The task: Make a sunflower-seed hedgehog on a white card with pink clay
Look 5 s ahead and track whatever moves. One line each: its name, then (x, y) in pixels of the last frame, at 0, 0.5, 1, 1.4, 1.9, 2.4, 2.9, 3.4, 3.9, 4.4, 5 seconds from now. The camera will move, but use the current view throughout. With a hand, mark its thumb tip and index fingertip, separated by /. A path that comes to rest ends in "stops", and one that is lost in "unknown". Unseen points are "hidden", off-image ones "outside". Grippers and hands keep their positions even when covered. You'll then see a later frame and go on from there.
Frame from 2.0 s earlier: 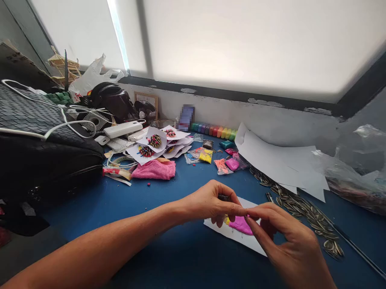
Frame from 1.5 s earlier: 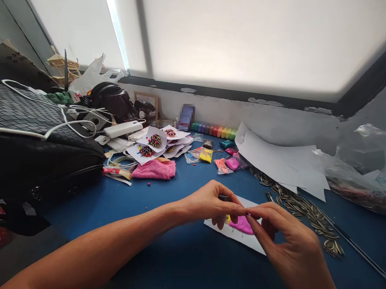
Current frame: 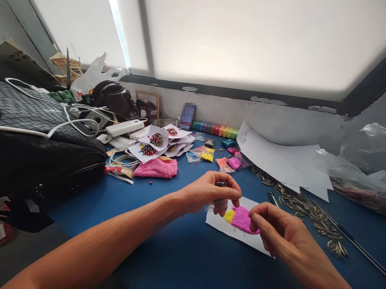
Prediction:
small clear bag of black clay: (219, 198) (222, 190) (220, 186) (212, 183) stops
left hand: (249, 195)/(238, 196) (254, 201)/(240, 207) (247, 194)/(237, 203) (225, 193)/(218, 197) (215, 191)/(213, 195) (214, 194)/(214, 198) stops
right hand: (250, 210)/(250, 228) (248, 211)/(247, 222) (246, 215)/(241, 216) (245, 212)/(250, 235) (240, 216)/(240, 221) (238, 209)/(234, 210) (234, 210)/(230, 211) (233, 210)/(230, 213) (234, 211)/(232, 214) (238, 210)/(231, 209) (242, 221)/(230, 214)

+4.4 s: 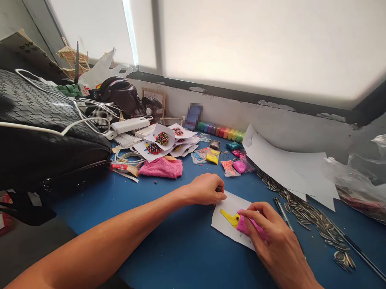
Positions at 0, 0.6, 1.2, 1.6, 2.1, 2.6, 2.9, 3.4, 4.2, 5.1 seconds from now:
small clear bag of black clay: (219, 189) (219, 189) (219, 190) (219, 189) (219, 189) (219, 190) (219, 190) (218, 189) (218, 190) (221, 179)
left hand: (222, 197)/(222, 201) (222, 197)/(222, 201) (222, 197)/(222, 201) (222, 197)/(222, 201) (222, 197)/(221, 202) (221, 197)/(222, 202) (222, 197)/(222, 202) (222, 197)/(221, 202) (222, 196)/(221, 202) (235, 187)/(232, 194)
right hand: (246, 215)/(238, 214) (249, 227)/(236, 219) (265, 226)/(241, 211) (261, 227)/(238, 214) (263, 225)/(238, 214) (267, 225)/(240, 212) (263, 225)/(239, 216) (271, 225)/(243, 210) (266, 223)/(239, 209) (260, 215)/(246, 197)

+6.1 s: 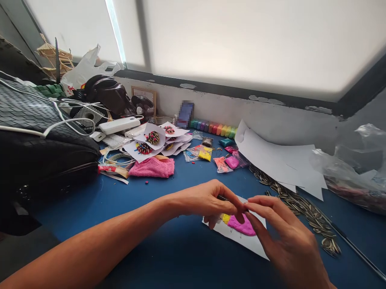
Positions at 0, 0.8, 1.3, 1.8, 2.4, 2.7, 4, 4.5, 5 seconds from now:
small clear bag of black clay: (222, 199) (210, 189) (209, 188) (209, 189) (209, 189) (209, 189) (209, 187) (209, 168) (245, 204)
tiny black clay ball: (246, 210) hidden hidden hidden hidden hidden (214, 207) stops
left hand: (242, 214)/(249, 223) (209, 196)/(215, 197) (209, 197)/(215, 197) (208, 197)/(215, 196) (208, 197)/(215, 196) (209, 197)/(215, 196) (215, 192)/(215, 196) (226, 164)/(224, 170) (259, 197)/(270, 195)
right hand: (252, 214)/(245, 207) (227, 210)/(223, 215) (217, 204)/(215, 207) (224, 210)/(209, 206) (230, 213)/(211, 206) (232, 213)/(209, 202) (267, 214)/(249, 203) (264, 214)/(249, 205) (249, 219)/(241, 218)

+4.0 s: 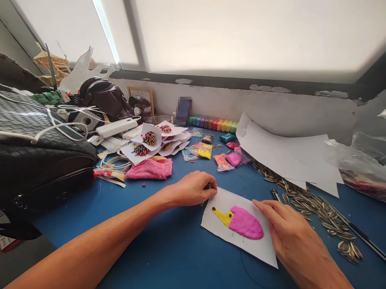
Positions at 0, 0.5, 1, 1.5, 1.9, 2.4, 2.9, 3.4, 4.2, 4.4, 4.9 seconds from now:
small clear bag of black clay: (207, 188) (203, 169) (244, 214) (263, 217) (254, 221) (257, 226) (248, 227) (241, 197) (213, 173) (215, 172) (214, 181)
left hand: (214, 193)/(215, 197) (223, 163)/(222, 169) (260, 201)/(274, 197) (258, 208)/(249, 201) (254, 195)/(240, 198) (252, 198)/(238, 201) (247, 203)/(235, 205) (230, 185)/(228, 187) (205, 169)/(211, 161) (203, 172)/(210, 161) (237, 232)/(246, 197)
right hand: (273, 215)/(253, 203) (269, 216)/(252, 206) (250, 226)/(241, 223) (279, 207)/(277, 226) (271, 215)/(262, 218) (278, 211)/(276, 227) (270, 213)/(262, 218) (271, 208)/(258, 211) (264, 208)/(256, 206) (264, 206)/(254, 200) (268, 212)/(255, 205)

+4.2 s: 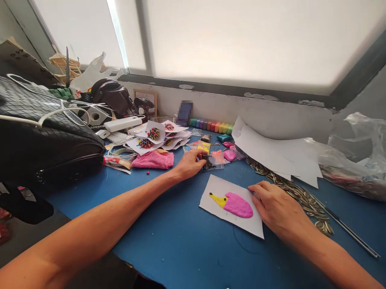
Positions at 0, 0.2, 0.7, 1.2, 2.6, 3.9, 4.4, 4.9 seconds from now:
left hand: (204, 161)/(209, 155) (203, 164)/(209, 155) (231, 209)/(239, 181) (231, 223)/(237, 191) (229, 221)/(239, 190) (231, 224)/(240, 190) (232, 222)/(241, 192) (232, 221)/(237, 187)
right hand: (255, 193)/(248, 194) (255, 192)/(247, 189) (258, 196)/(248, 192) (256, 197)/(245, 191) (245, 230)/(232, 206) (250, 224)/(241, 207) (249, 227)/(239, 210) (251, 217)/(245, 198)

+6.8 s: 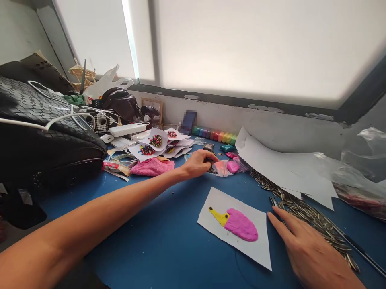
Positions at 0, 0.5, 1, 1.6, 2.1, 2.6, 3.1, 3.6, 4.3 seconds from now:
small clear bag of black clay: (214, 167) (225, 165) (221, 162) (216, 161) (222, 154) (209, 146) stops
left hand: (207, 163)/(217, 163) (228, 174)/(231, 159) (226, 175)/(225, 151) (219, 162)/(219, 159) (218, 149)/(217, 154) (221, 174)/(224, 166) (234, 174)/(238, 173) (234, 151)/(239, 154) (226, 161)/(230, 161)

